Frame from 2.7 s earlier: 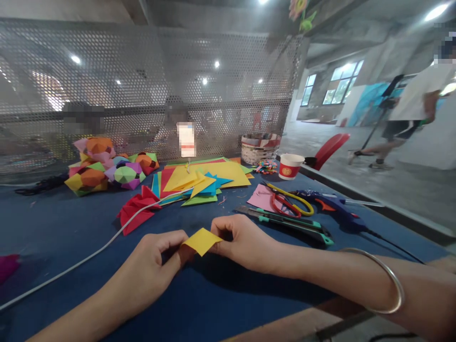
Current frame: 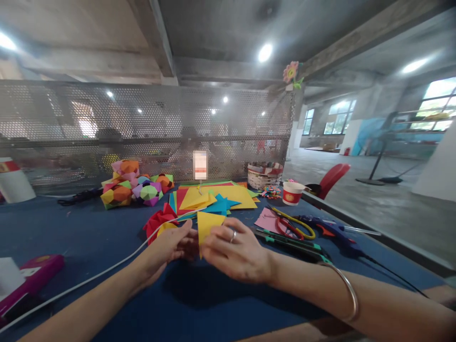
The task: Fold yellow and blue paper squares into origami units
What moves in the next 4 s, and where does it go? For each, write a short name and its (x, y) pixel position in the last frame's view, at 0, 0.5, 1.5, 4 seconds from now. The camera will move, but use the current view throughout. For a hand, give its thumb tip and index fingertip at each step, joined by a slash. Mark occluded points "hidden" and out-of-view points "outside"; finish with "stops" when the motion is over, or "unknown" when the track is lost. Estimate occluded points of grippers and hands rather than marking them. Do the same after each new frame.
creased yellow paper square: (209, 229) (199, 231) (207, 236) (208, 268)
left hand: (197, 220)/(204, 241) (199, 233)/(197, 240) (204, 228)/(207, 231) unknown
right hand: (206, 247)/(203, 255) (213, 234)/(212, 220) (206, 242)/(226, 249) (215, 259)/(222, 271)

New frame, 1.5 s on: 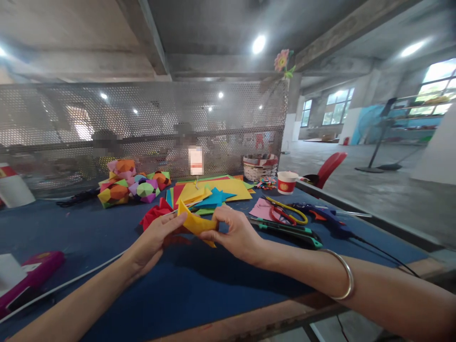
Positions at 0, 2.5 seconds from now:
creased yellow paper square: (197, 223) (200, 252)
right hand: (197, 230)/(217, 236) (208, 246)/(215, 257)

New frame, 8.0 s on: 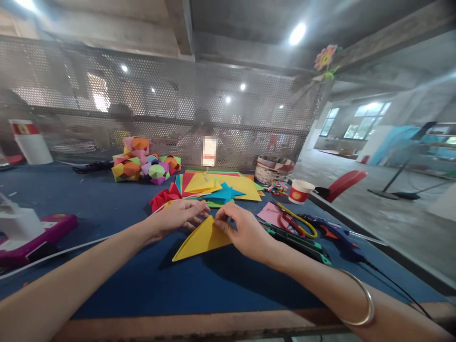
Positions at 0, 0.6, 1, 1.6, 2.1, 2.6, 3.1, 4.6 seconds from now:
creased yellow paper square: (204, 238) (208, 227) (209, 224) (207, 219) (203, 209) (203, 202) (209, 211) (218, 208)
left hand: (210, 206)/(210, 215) (216, 217)/(224, 220) (213, 212)/(220, 217) (210, 208)/(216, 212) (202, 197)/(205, 197) (196, 189)/(201, 190) (203, 194)/(209, 197) (217, 214)/(211, 186)
right hand: (216, 221)/(217, 225) (226, 214)/(222, 219) (227, 215)/(220, 215) (225, 220)/(216, 208) (221, 226)/(215, 227) (226, 220)/(218, 219) (224, 223)/(214, 219) (224, 208)/(234, 211)

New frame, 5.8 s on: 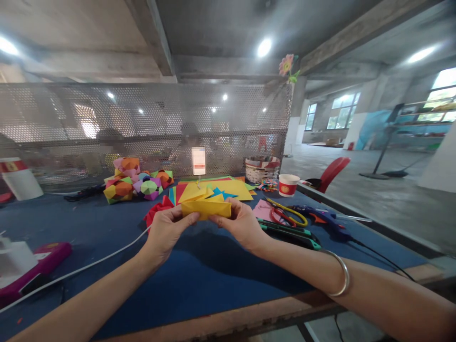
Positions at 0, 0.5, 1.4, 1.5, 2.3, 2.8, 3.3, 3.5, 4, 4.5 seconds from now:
creased yellow paper square: (205, 207) (202, 209) (203, 214) (202, 214) (195, 207) (196, 207) (203, 215) (203, 217) (204, 225) (206, 241)
left hand: (195, 209)/(195, 210) (197, 211)/(190, 195) (196, 209)/(195, 205) (195, 208)/(194, 204) (187, 201)/(188, 200) (186, 201)/(186, 199) (195, 209)/(194, 207) (195, 210)/(195, 208) (199, 220)/(197, 217) (208, 244)/(202, 244)
right hand: (204, 218)/(217, 216) (212, 206)/(214, 204) (208, 212)/(212, 215) (207, 213)/(211, 214) (204, 219)/(213, 213) (210, 211)/(223, 208) (210, 209)/(213, 216) (211, 208)/(209, 215) (211, 216)/(216, 225) (211, 235)/(216, 235)

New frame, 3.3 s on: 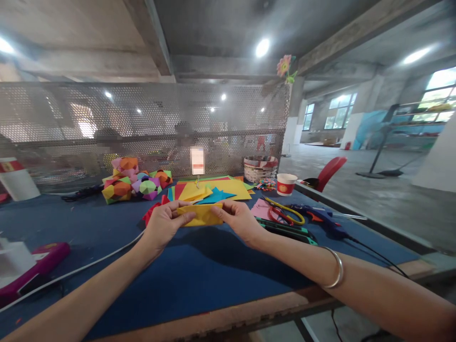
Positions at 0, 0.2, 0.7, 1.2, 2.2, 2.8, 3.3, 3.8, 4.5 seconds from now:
creased yellow paper square: (202, 215) (202, 216) (203, 225) (205, 240) (209, 241) (207, 243) (206, 243) (206, 244) (193, 235)
left hand: (194, 208)/(193, 207) (194, 210)/(194, 207) (198, 220)/(196, 217) (207, 243)/(201, 243) (195, 250)/(212, 261) (185, 253)/(210, 261) (165, 260)/(199, 261) (206, 250)/(195, 251) (195, 209)/(199, 215)
right hand: (208, 208)/(211, 215) (210, 208)/(208, 215) (210, 215)/(214, 224) (210, 235)/(215, 234) (216, 235)/(212, 228) (210, 243)/(208, 225) (231, 244)/(212, 224) (212, 228)/(205, 223) (196, 224)/(194, 228)

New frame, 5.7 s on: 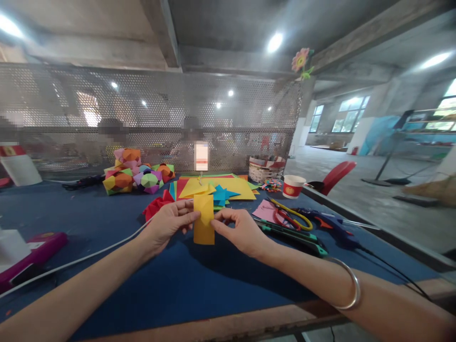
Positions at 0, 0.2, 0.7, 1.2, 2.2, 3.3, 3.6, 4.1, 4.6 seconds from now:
left hand: (200, 207)/(200, 208) (206, 212)/(205, 209) (207, 216)/(207, 215) (206, 215)/(207, 216) (199, 206)/(203, 210) (204, 212)/(205, 213) (204, 214)/(205, 215) (205, 215)/(205, 216) (206, 217)/(206, 222)
right hand: (211, 221)/(210, 229) (212, 220)/(215, 228) (208, 219)/(219, 228) (207, 221)/(209, 215) (210, 224)/(214, 222) (215, 209)/(223, 221) (214, 211)/(225, 222) (216, 209)/(225, 221) (218, 207)/(229, 223)

